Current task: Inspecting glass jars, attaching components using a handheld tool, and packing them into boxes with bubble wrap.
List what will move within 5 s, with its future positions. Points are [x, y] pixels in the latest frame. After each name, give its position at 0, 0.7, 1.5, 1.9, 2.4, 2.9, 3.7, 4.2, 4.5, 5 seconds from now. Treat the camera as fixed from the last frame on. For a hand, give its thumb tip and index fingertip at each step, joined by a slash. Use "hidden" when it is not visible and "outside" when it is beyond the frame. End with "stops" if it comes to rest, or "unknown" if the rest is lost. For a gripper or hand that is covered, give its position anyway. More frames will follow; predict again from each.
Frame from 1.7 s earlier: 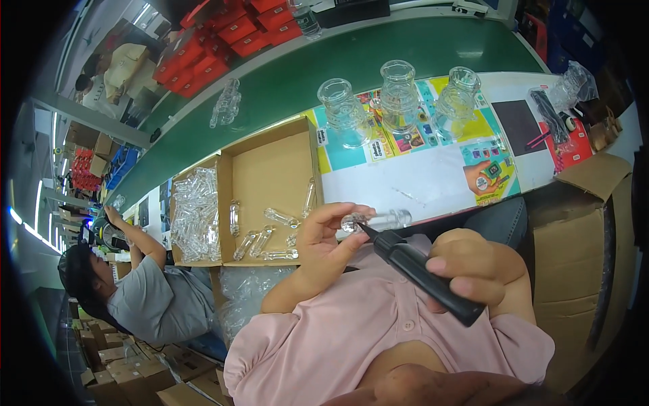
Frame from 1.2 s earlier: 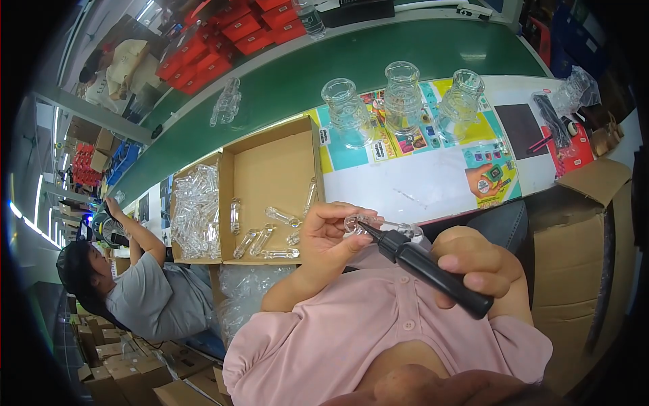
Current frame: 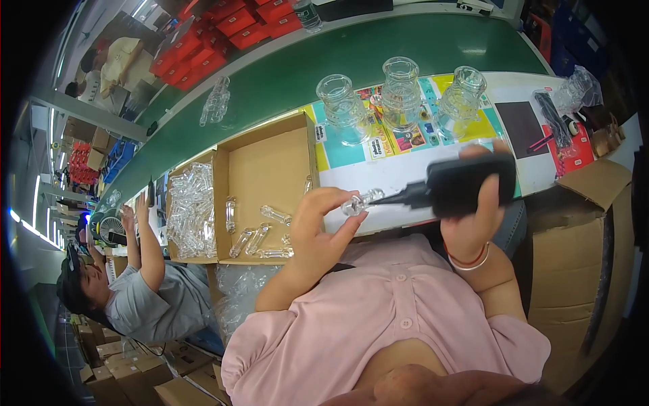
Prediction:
black glue bottle: [458, 186] [468, 158] [464, 159] [453, 165] [382, 184] [359, 246] [361, 224] [354, 229] [348, 267] [354, 272]
clear glass handle: [363, 201] [320, 149] stops
clear glass handle: hidden hidden hidden hidden [324, 210] [339, 204] [336, 209] [324, 204] [321, 207] [332, 228]
left hand: [355, 215]/[341, 196] [303, 231]/[295, 208] [229, 221]/[222, 219] [236, 219]/[226, 212] [313, 230]/[300, 208] [331, 233]/[314, 212] [328, 240]/[307, 219] [320, 233]/[305, 218] [320, 232]/[306, 214] [322, 245]/[311, 215]
right hand: [493, 182]/[485, 143] [493, 139]/[477, 118] [483, 148]/[479, 121] [480, 146]/[471, 121] [425, 170]/[414, 122] [375, 283]/[417, 216] [378, 240]/[409, 168] [373, 247]/[403, 172] [366, 296]/[383, 282] [378, 305]/[408, 295]

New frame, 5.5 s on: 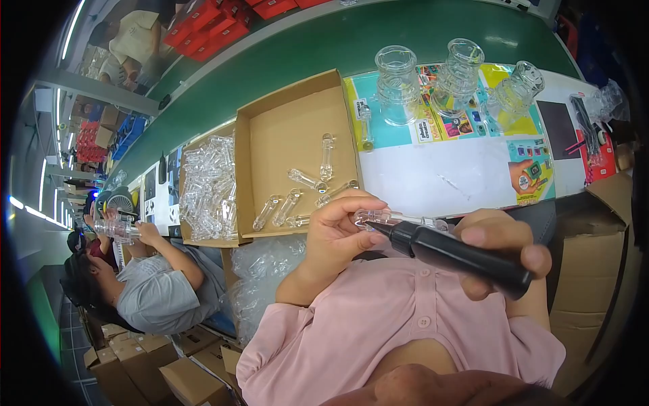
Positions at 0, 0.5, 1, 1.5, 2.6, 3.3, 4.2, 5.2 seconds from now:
black glue bottle: [456, 257] [435, 282] [428, 289] [504, 202] [528, 87] stops
clear glass handle: [365, 126] [365, 126] [365, 126] [365, 126] [365, 126] hidden [386, 190] [333, 192]
clear glass handle: [401, 222] [400, 212] [385, 192] [382, 174] [445, 185] [497, 158] [483, 197] [411, 216]
clear glass jar: [398, 84] [398, 84] [398, 84] [398, 84] [398, 84] [396, 88] [442, 169] [358, 180]
left hand: [385, 241]/[382, 203] [382, 233]/[374, 198] [377, 219]/[364, 199] [384, 198]/[377, 187] [447, 179]/[435, 139] [403, 115]/[379, 82] [448, 227]/[412, 147] [339, 205]/[358, 157]
right hand: [464, 295]/[532, 251] [449, 304]/[492, 327] [434, 308]/[467, 345] [539, 225]/[561, 148] [542, 135]/[547, 112] [521, 142]/[503, 116] [481, 205]/[488, 174] [413, 118]/[365, 135]

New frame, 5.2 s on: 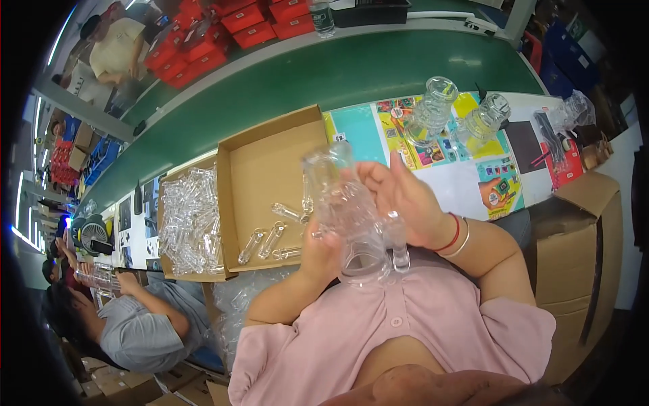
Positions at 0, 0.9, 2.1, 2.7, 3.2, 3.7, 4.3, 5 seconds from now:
clear glass handle: [319, 225] hidden [309, 230] hidden hidden hidden [345, 197] [307, 75]
clear glass handle: [398, 242] [372, 189] [388, 199] [416, 228] hidden hidden [404, 162] [344, 76]
clear glass jar: [347, 213] [328, 204] [330, 212] [366, 225] [408, 291] [411, 298] [356, 154] [323, 67]
left hand: [333, 238]/[342, 191] [322, 272]/[306, 197] [324, 231]/[310, 192] [362, 254]/[336, 201] [399, 318]/[412, 254] [401, 332]/[419, 279] [317, 155]/[341, 146] [307, 70]/[298, 67]
right hand: [396, 155]/[351, 172] [365, 254]/[376, 209] [393, 170]/[365, 168] [420, 219]/[401, 189] [434, 259]/[389, 240] [433, 303]/[400, 281] [476, 185]/[439, 171] [437, 209]/[436, 200]

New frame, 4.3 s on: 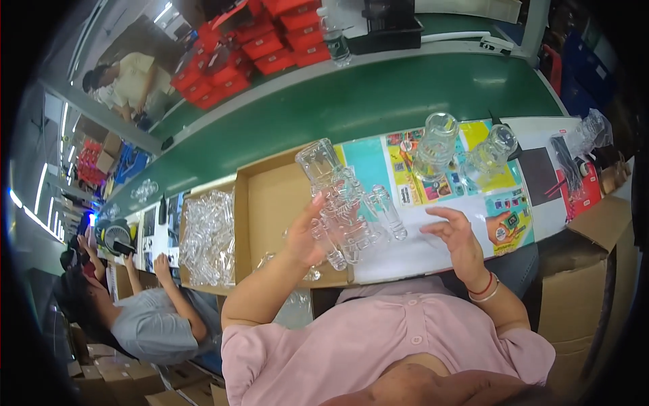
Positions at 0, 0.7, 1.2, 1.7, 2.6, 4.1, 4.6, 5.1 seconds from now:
clear glass handle: [328, 244] [319, 109] [291, 125] stops
clear glass handle: [386, 212] [357, 109] [327, 113] stops
clear glass jar: [343, 203] [337, 100] [309, 111] stops
clear glass handle: hidden hidden hidden [207, 225] [379, 239] [384, 246] [386, 244] [384, 239]
pink and black tweezers: [557, 188] [557, 188] [557, 188] [561, 189] [570, 192] outside outside outside
left hand: [317, 197]/[342, 187] [321, 103]/[313, 99] [253, 214]/[247, 211] [216, 222]/[208, 220] [363, 242]/[371, 229] [380, 252]/[385, 238] [383, 251]/[388, 238] [381, 249]/[382, 234]
right hand: [472, 227]/[438, 210] [439, 246]/[438, 236] [445, 240]/[442, 234] [436, 244]/[435, 240] [541, 184]/[556, 185] [480, 5]/[477, 5] outside [243, 349]/[230, 327]

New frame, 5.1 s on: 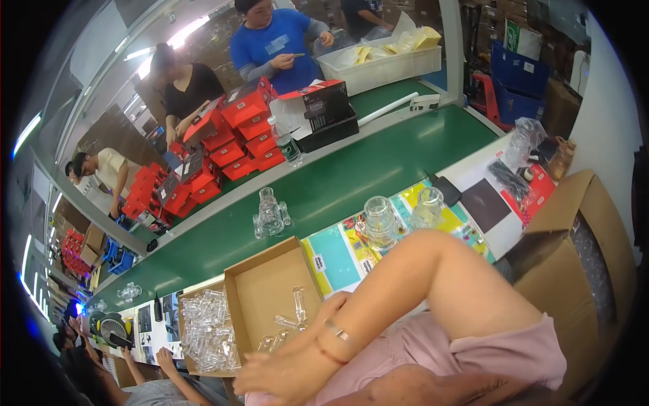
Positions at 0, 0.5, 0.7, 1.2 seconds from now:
clear glass handle: [360, 303] [358, 300] [346, 289] [366, 287]
left hand: [359, 312]/[357, 300] [351, 301]/[350, 291] [337, 293]/[337, 282] [350, 296]/[346, 284]
right hand: [259, 401]/[246, 386] outside outside [508, 383]/[491, 390]

